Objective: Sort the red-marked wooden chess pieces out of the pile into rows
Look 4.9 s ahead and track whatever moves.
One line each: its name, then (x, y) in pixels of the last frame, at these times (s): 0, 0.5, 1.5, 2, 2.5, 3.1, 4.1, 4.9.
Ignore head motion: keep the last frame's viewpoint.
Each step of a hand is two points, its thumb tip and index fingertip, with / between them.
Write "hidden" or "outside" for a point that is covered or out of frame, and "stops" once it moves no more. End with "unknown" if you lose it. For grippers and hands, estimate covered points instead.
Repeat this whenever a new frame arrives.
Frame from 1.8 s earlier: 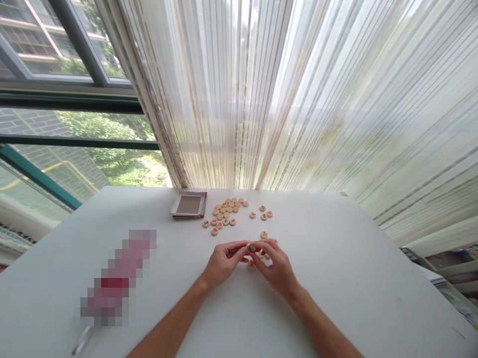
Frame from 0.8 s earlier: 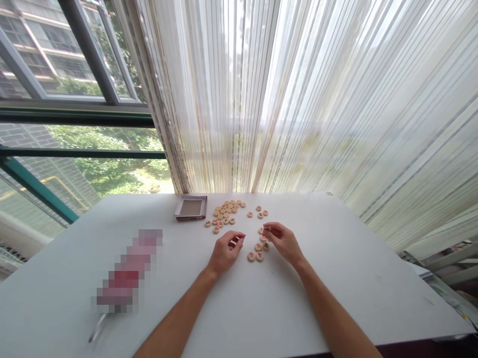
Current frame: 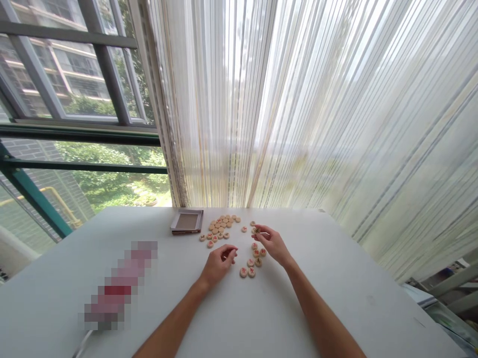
red-marked wooden chess piece: (243, 229) (243, 229) (243, 229) (243, 229) (243, 229) (245, 229) (240, 251) (239, 253)
left hand: (237, 251)/(238, 251) (257, 232)/(256, 232) (248, 237)/(249, 234) (247, 241)/(249, 237) (249, 241)/(249, 238) (245, 227)/(248, 231) (240, 255)/(241, 249) (242, 256)/(240, 252)
right hand: (256, 233)/(254, 226) (255, 237)/(250, 229) (261, 236)/(257, 240) (266, 245)/(255, 245) (266, 244)/(255, 244) (267, 241)/(257, 238) (243, 251)/(242, 251) (243, 253)/(240, 250)

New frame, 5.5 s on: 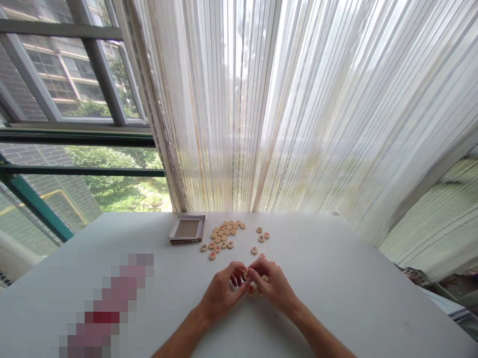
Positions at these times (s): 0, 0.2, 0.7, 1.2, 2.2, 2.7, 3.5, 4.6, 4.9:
left hand: (249, 280)/(248, 273) (249, 277)/(247, 270) (242, 269)/(244, 266) (246, 273)/(242, 269) (243, 270)/(244, 265) (247, 273)/(246, 265) (250, 280)/(250, 271) (246, 272)/(247, 264) (247, 275)/(245, 270)

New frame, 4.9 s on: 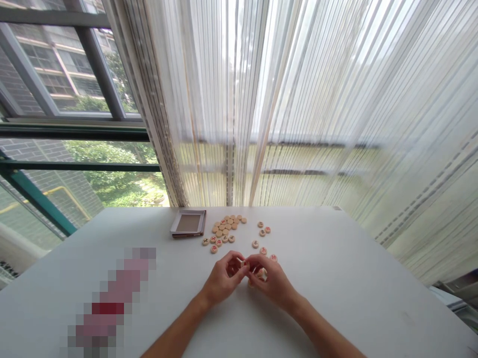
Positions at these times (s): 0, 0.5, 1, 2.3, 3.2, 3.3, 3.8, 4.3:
right hand: (248, 272)/(246, 266) (247, 277)/(246, 273) (248, 275)/(247, 271) (251, 265)/(247, 260) (250, 264)/(247, 262) (249, 265)/(248, 264) (254, 259)/(250, 263) (279, 236)/(274, 237)

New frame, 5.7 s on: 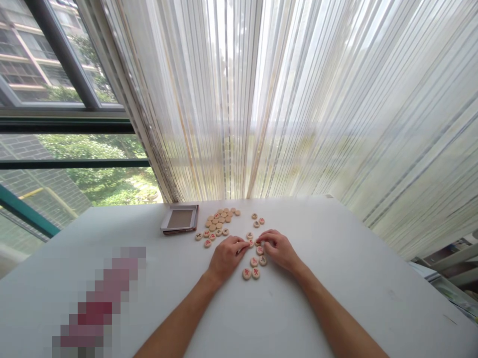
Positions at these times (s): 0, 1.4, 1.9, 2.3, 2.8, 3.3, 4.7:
left hand: (248, 247)/(253, 245) (248, 247)/(252, 242) (243, 251)/(256, 240) (243, 251)/(254, 238) (242, 251)/(254, 241) (242, 251)/(254, 241) (238, 244)/(247, 235)
right hand: (267, 243)/(258, 242) (272, 243)/(259, 241) (271, 242)/(259, 240) (270, 237)/(260, 236) (273, 238)/(258, 223) (275, 239)/(258, 225) (268, 235)/(265, 234)

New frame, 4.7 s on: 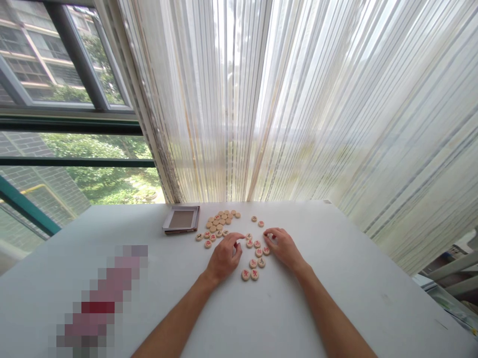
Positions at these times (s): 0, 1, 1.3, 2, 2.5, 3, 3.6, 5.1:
left hand: (238, 245)/(246, 237) (240, 260)/(240, 254) stops
right hand: (268, 237)/(264, 236) (243, 264)/(241, 257) (244, 262)/(241, 255) (245, 261)/(240, 252) (244, 261)/(240, 252) (245, 260)/(240, 252) (245, 259)/(242, 256) (245, 260)/(242, 257)

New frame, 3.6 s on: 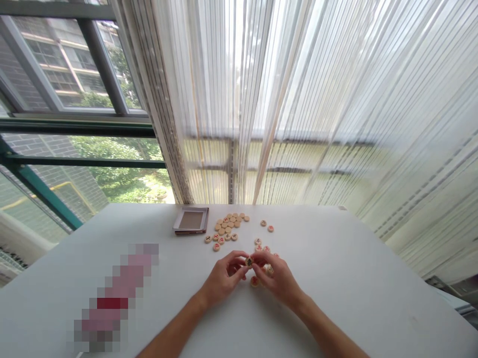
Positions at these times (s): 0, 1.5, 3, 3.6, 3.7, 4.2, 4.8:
right hand: (255, 265)/(251, 262) (254, 266)/(251, 262) (251, 270)/(250, 266) (250, 275)/(249, 270) (249, 274)/(249, 270) (252, 271)/(251, 267) (254, 266)/(250, 264)

